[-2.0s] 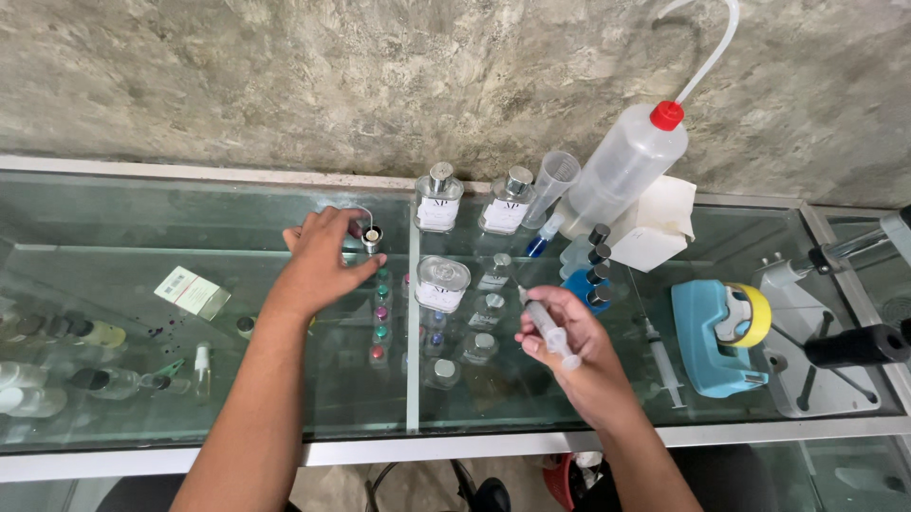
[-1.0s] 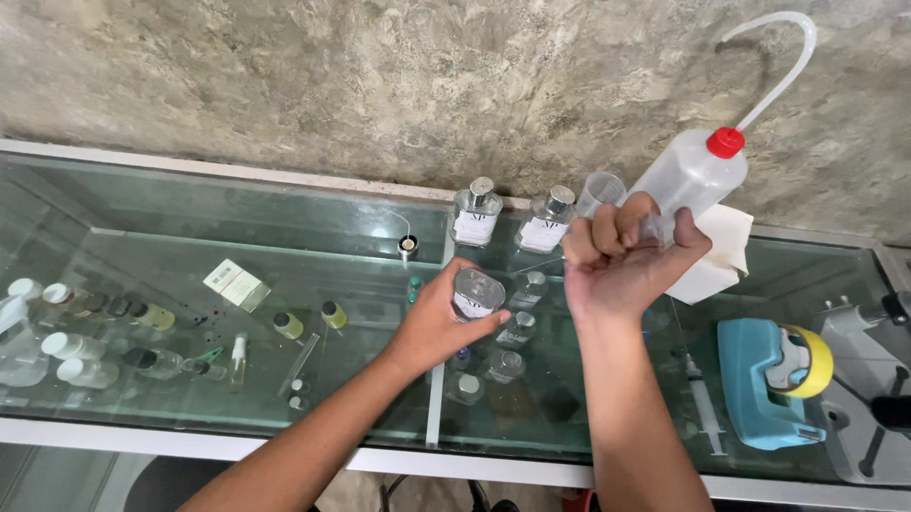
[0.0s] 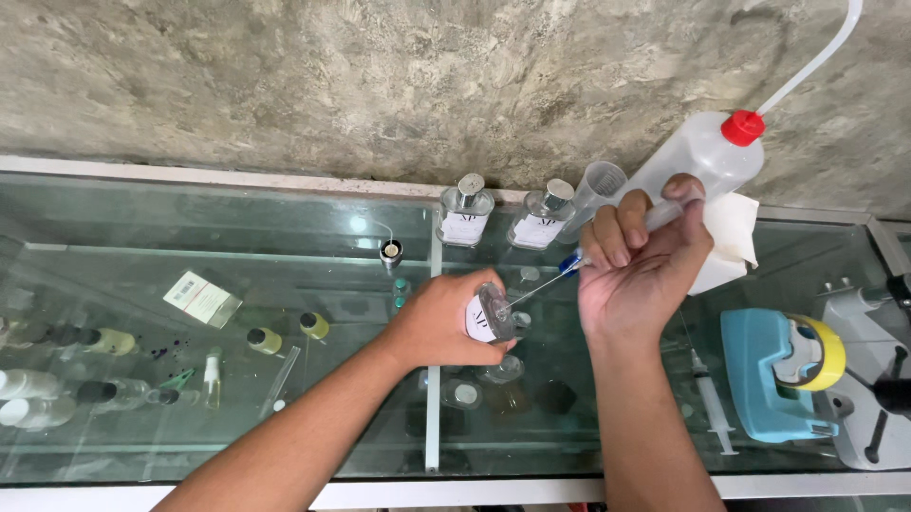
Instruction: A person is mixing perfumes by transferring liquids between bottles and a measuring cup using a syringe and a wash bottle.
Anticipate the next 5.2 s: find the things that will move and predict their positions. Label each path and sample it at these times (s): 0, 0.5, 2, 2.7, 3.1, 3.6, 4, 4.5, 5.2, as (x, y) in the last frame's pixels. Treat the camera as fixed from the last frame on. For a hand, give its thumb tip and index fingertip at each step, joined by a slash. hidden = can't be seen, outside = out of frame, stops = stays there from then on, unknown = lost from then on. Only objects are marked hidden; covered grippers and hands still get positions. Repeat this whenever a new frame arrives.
clear plastic syringe with needle: (641, 225) (559, 247) (552, 253) (557, 251) (561, 252) (563, 255) (563, 250) (556, 261) (560, 257)
right hand: (691, 201)/(668, 204) (588, 219)/(577, 220) (591, 208)/(576, 222) (601, 207)/(573, 201) (609, 206)/(586, 212) (607, 205)/(585, 214) (615, 205)/(588, 201) (609, 209)/(592, 218) (617, 205)/(595, 210)

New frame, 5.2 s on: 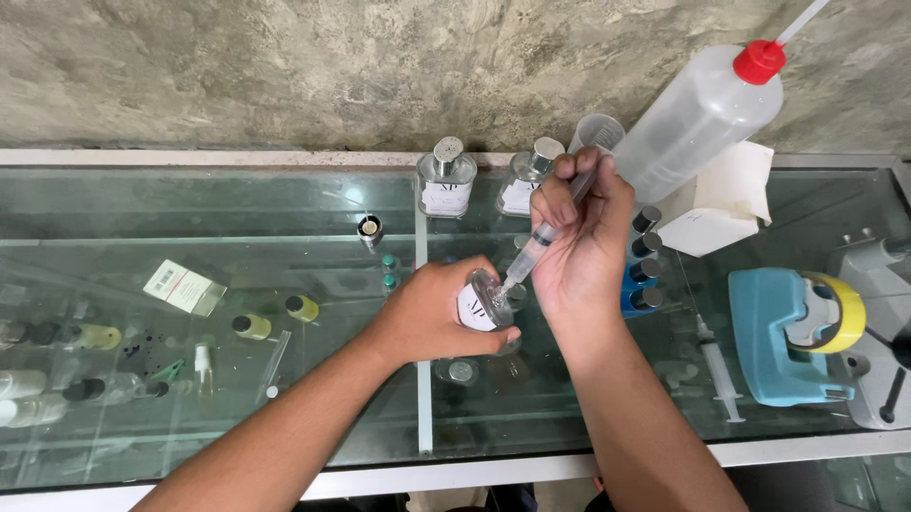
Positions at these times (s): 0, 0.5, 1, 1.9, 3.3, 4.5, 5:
clear plastic syringe with needle: (549, 228) (561, 224) (562, 237) (524, 224) (523, 220) (543, 220) (548, 226)
right hand: (611, 165)/(586, 172) (644, 167)/(581, 172) (618, 180)/(599, 181) (562, 185)/(541, 158) (556, 176)/(523, 164) (591, 167)/(559, 151) (605, 175)/(574, 181)

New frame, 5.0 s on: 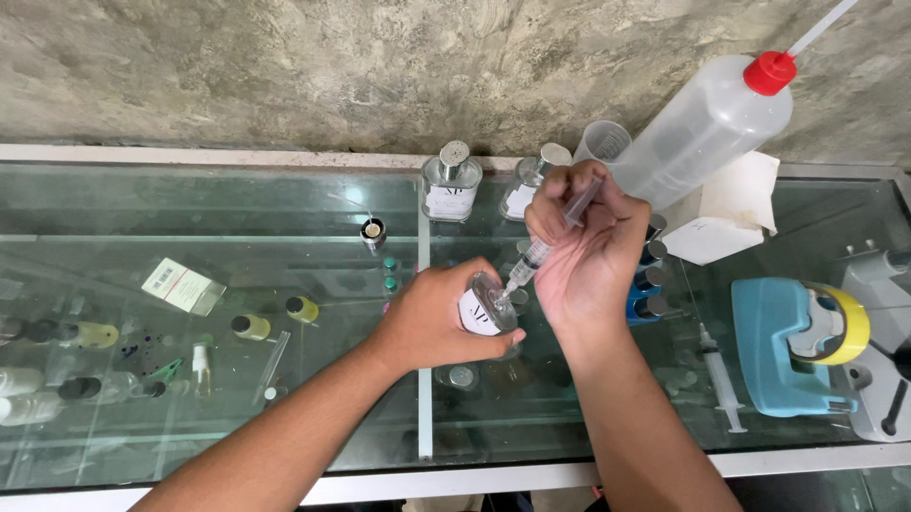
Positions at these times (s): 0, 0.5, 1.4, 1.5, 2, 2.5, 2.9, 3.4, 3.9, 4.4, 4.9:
clear plastic syringe with needle: (555, 232) (557, 231) (624, 217) (624, 215) (629, 218) (627, 214) (624, 216) (620, 205) (666, 210) (664, 215) (720, 290)
glass perfume bottle with white label: (487, 306) (487, 307) (493, 313) (493, 314) (493, 313) (492, 311) (492, 311) (491, 309) (493, 312) (492, 308) (475, 274)
left hand: (509, 337)/(500, 296) (510, 339)/(501, 298) (519, 349)/(498, 307) (519, 350)/(500, 308) (519, 349)/(501, 308) (519, 348)/(498, 307) (518, 346)/(497, 305) (517, 343)/(496, 304) (519, 347)/(498, 305) (520, 345)/(494, 306) (521, 307)/(477, 264)
right hand: (614, 181)/(582, 187) (619, 175)/(589, 177) (726, 151)/(677, 140) (727, 149)/(672, 129) (752, 144)/(683, 150) (791, 131)/(679, 184) (740, 142)/(665, 211) (707, 138)/(667, 147) (803, 146)/(737, 161) (810, 152)/(714, 161) (823, 299)/(803, 297)

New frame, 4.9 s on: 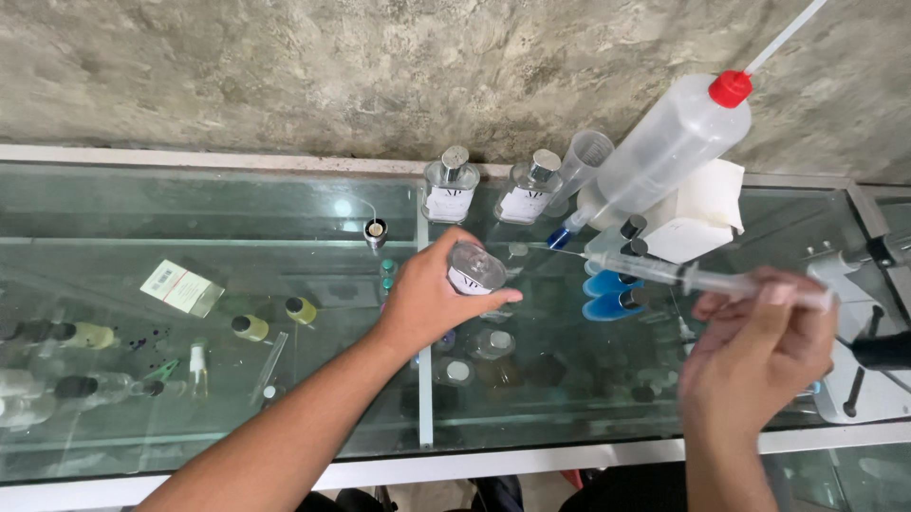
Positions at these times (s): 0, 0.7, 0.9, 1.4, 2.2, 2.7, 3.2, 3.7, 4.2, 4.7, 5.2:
clear plastic syringe with needle: (695, 279) (551, 324) (551, 322) (536, 335) stops
glass perfume bottle with white label: (474, 270) (472, 280) (469, 283) (469, 283) (471, 278) (474, 279) (475, 281) (474, 293) (462, 288) (470, 296) (471, 302)
silver spray cap with dip tube: (374, 233) (374, 233) (376, 233) (380, 233) (610, 254) (584, 260) (557, 265) (479, 274) (472, 267) (486, 278) (487, 285)
left hand: (517, 299)/(476, 261) (507, 327)/(475, 248) (443, 308)/(415, 256) (388, 251)/(369, 232) (498, 310)/(468, 229) (503, 307)/(478, 262) (502, 306)/(475, 265) (503, 319)/(479, 277) (494, 313)/(476, 279) (495, 325)/(465, 289) (498, 322)/(463, 296)
right hand: (782, 283)/(765, 283) (565, 348)/(573, 341) (568, 347)/(575, 342) (570, 341)/(576, 338) (611, 256)/(622, 234) (587, 264)/(591, 241) (551, 274)/(560, 247) (496, 278)/(464, 254) (485, 293)/(491, 271) (472, 295)/(487, 271) (470, 303)/(505, 288)

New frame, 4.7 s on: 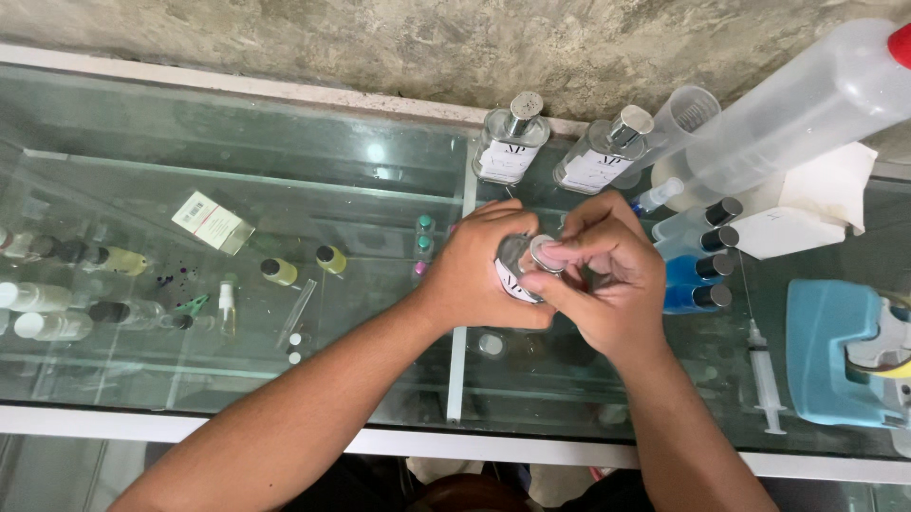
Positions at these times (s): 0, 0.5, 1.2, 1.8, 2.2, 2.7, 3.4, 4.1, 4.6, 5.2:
clear plastic syringe with needle: (590, 322) (590, 322) (590, 322) (590, 322) (590, 322) (590, 322) (590, 322) (569, 303) (559, 338) (561, 351)
glass perfume bottle with white label: (522, 270) (524, 277) (528, 274) (528, 271) (491, 233) (429, 142) (424, 136) (428, 149) stops
silver spray cap with dip tube: (545, 253) (546, 261) (565, 271) (563, 270) (508, 223) (435, 122) (424, 108) (428, 109) stops
clear plastic measuring cylinder: (669, 132) (669, 132) (669, 132) (669, 132) (669, 132) (669, 132) (669, 132) (669, 132) (679, 131) (713, 99)
left hand: (549, 307)/(521, 263) (554, 305)/(519, 271) (561, 301)/(525, 266) (565, 297)/(525, 264) (533, 253)/(487, 220) (483, 157)/(417, 133) (478, 161)/(412, 108) (530, 189)/(474, 125) (661, 159)/(705, 77) (705, 119)/(748, 40)
right hand: (529, 271)/(550, 246) (527, 280)/(570, 269) (528, 269)/(595, 287) (573, 285)/(598, 270) (616, 259)/(631, 246) (638, 272)/(615, 286) (594, 366)/(635, 362) (569, 316)/(558, 306) (620, 342)/(536, 318) (599, 346)/(566, 345)

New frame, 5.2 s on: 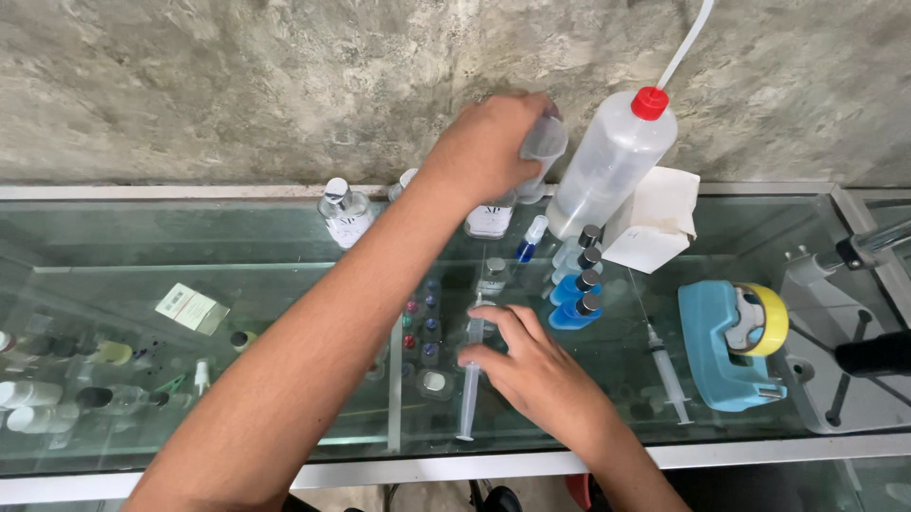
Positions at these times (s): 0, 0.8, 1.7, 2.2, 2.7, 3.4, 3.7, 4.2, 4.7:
clear plastic syringe with needle: (473, 370) (585, 164) (505, 185) (510, 204) (519, 215) (515, 224) stops
clear plastic measuring cylinder: (538, 156) (424, 304) (428, 326) (429, 326) (437, 332) stops
left hand: (537, 171)/(551, 116) (462, 311)/(460, 283) (462, 312)/(463, 303) (459, 314)/(466, 301) (472, 320)/(467, 304) stops
right hand: (506, 362)/(474, 363) (557, 184)/(664, 109) (471, 212)/(569, 135) (520, 185)/(530, 146) (515, 206)/(554, 146) (509, 223)/(555, 160) (510, 221)/(552, 159) (509, 222)/(550, 160) (514, 214)/(542, 162)

